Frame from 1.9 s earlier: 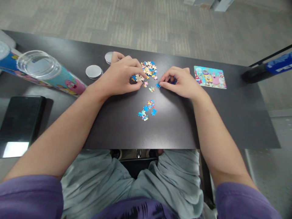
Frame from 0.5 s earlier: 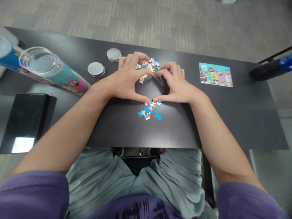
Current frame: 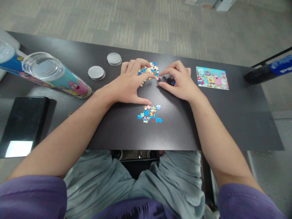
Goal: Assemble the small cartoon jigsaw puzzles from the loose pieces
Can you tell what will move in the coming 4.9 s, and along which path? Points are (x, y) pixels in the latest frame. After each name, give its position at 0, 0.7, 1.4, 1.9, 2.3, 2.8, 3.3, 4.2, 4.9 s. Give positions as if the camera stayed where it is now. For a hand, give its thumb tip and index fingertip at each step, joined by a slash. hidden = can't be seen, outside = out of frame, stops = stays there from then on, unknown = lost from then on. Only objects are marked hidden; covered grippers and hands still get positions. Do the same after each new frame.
yellow and pink puzzle piece: (157, 77) (155, 87) (171, 83) hidden hidden hidden hidden hidden hidden
blue puzzle piece: hidden hidden (145, 80) (152, 91) (151, 94) (150, 106) hidden hidden hidden
multicolored puzzle piece: hidden hidden hidden hidden (141, 84) (142, 85) (149, 83) (167, 84) hidden
blue puzzle piece: hidden hidden hidden hidden hidden hidden hidden (145, 86) (145, 97)
left hand: (150, 105)/(155, 80) (142, 78)/(145, 78) (145, 81)/(144, 80) (148, 91)/(148, 90) (141, 81)/(138, 80) (143, 86)/(139, 81) (150, 88)/(148, 82) (146, 91)/(144, 86) (137, 76)/(133, 75)
right hand: (157, 85)/(157, 77) (157, 86)/(156, 85) (170, 81)/(173, 79) (158, 84)/(162, 83) (151, 94)/(152, 93) (150, 94)/(151, 93) (155, 86)/(155, 81) (165, 87)/(166, 84) (148, 97)/(145, 97)

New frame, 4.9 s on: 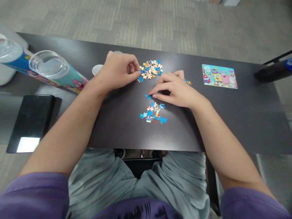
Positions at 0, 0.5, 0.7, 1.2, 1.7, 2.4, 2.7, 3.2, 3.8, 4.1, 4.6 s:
blue and orange puzzle piece: (141, 79) (150, 89) (150, 88) (155, 97) (157, 101) stops
tan-backed puzzle piece: hidden hidden hidden (145, 80) (148, 83) (148, 85) (150, 87) (156, 86) (165, 81) (173, 79) hidden
pink puzzle piece: hidden hidden hidden hidden hidden hidden hidden hidden (149, 81) (150, 83) (160, 84)
left hand: (140, 74)/(136, 74) (151, 85)/(141, 80) (148, 70)/(137, 70) (145, 81)/(141, 78) (146, 88)/(147, 83) (150, 98)/(145, 86) (145, 73)/(143, 70) (147, 77)/(145, 68) (148, 83)/(145, 81) (148, 87)/(146, 85) (145, 79)/(149, 71)
right hand: (152, 96)/(148, 97) (157, 89)/(152, 86) (154, 95)/(148, 91) (155, 97)/(153, 97) (155, 91)/(154, 89) (152, 90)/(147, 83) (153, 90)/(150, 85) (155, 86)/(157, 85) (164, 79)/(166, 80) (168, 75)/(171, 76) (164, 88)/(160, 86)

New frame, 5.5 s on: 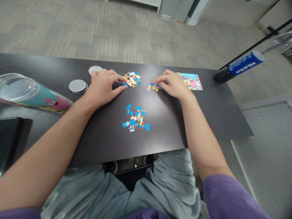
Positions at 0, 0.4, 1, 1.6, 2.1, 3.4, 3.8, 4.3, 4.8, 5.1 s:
blue and pink puzzle piece: (125, 85) (125, 85) (125, 85) (127, 85) (134, 90) (137, 96) (151, 88) hidden hidden hidden
orange puzzle piece: hidden hidden hidden hidden hidden hidden hidden (129, 86) (129, 99) (129, 99)
left hand: (124, 86)/(126, 84) (123, 85)/(124, 86) (123, 86)/(124, 85) (126, 85)/(127, 85) (131, 90)/(132, 89) (124, 85)/(125, 81) (123, 85)/(126, 84) stops
right hand: (159, 82)/(152, 84) (159, 82)/(153, 82) (159, 82)/(156, 79) (164, 77)/(162, 74) (165, 76)/(165, 71) (138, 94)/(141, 87) (152, 88)/(153, 80) (139, 91)/(137, 85) (136, 93)/(131, 90) (134, 94)/(131, 90)

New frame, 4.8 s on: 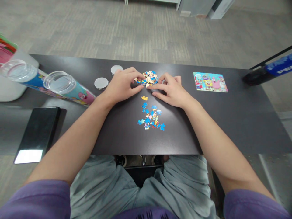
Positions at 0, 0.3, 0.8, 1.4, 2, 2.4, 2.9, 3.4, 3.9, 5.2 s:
yellow puzzle piece: (148, 86) (148, 90) (151, 93) (150, 100) (150, 100) (150, 100) (151, 101) (146, 108) stops
left hand: (141, 86)/(144, 81) (142, 86)/(145, 82) (141, 87)/(143, 84) (141, 87)/(144, 84) (143, 90)/(148, 84) (147, 94)/(150, 87) (151, 97)/(144, 94) (145, 90)/(141, 87) (144, 88)/(148, 84) (148, 89)/(148, 89)
right hand: (152, 92)/(148, 89) (150, 93)/(148, 89) (151, 94)/(151, 92) (154, 90)/(153, 92) (151, 96)/(152, 92) (156, 90)/(159, 92) (158, 88)/(161, 87) (158, 87)/(155, 82) (153, 95)/(145, 90) (156, 95)/(158, 91)

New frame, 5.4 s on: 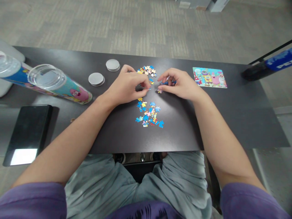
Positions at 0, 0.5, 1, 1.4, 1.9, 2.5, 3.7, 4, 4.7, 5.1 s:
blue puzzle piece: (149, 89) (151, 95) (153, 98) (146, 103) (144, 103) hidden hidden hidden hidden hidden
blue and yellow puzzle piece: hidden hidden (152, 82) (152, 82) (152, 82) (152, 88) (149, 100) stops
pink puzzle piece: hidden hidden hidden hidden (146, 84) (144, 81) (159, 89) (160, 88) (164, 88) hidden
yellow patterned puzzle piece: hidden hidden hidden hidden hidden (145, 86) (145, 85) (145, 86) (159, 84) hidden
left hand: (146, 90)/(146, 90) (147, 92)/(151, 94) (151, 95)/(149, 95) (147, 99)/(143, 88) (143, 85)/(144, 83) (143, 82)/(143, 80) (143, 88)/(145, 84) (141, 85)/(142, 84) (144, 87)/(144, 88) (136, 79)/(135, 80)
right hand: (156, 89)/(158, 83) (157, 91)/(162, 87) (160, 84)/(164, 85) (158, 90)/(165, 86) (157, 84)/(153, 79) (153, 89)/(150, 86) (157, 85)/(162, 86) (156, 88)/(159, 87) (159, 84)/(160, 84) (150, 91)/(146, 87)

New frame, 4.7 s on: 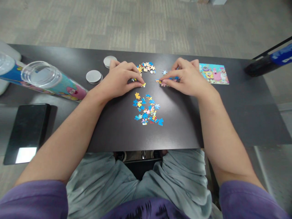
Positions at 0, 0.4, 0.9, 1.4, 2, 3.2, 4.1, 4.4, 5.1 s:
yellow puzzle piece: (143, 85) (144, 85) (145, 89) (144, 99) stops
yellow and green puzzle piece: hidden hidden (135, 80) (136, 82) (140, 85) (164, 83) hidden hidden hidden
blue patterned puzzle piece: hidden hidden hidden hidden (134, 78) (140, 83) (159, 80) hidden hidden
tan-backed puzzle piece: hidden hidden hidden hidden hidden hidden (141, 77) (147, 77) (155, 87)
left hand: (143, 84)/(143, 86) (135, 76)/(134, 77) (136, 80)/(134, 79) (136, 78)/(137, 79) (135, 74)/(134, 76) (139, 82)/(138, 81) (138, 79)/(144, 78) (142, 83)/(147, 85) (144, 85)/(144, 83)
right hand: (159, 80)/(160, 81) (149, 89)/(145, 85) (150, 92)/(145, 90) (151, 91)/(145, 86) (148, 91)/(143, 85) (159, 81)/(162, 81) (160, 82)/(159, 82) (160, 81)/(158, 76) (157, 88)/(156, 87)

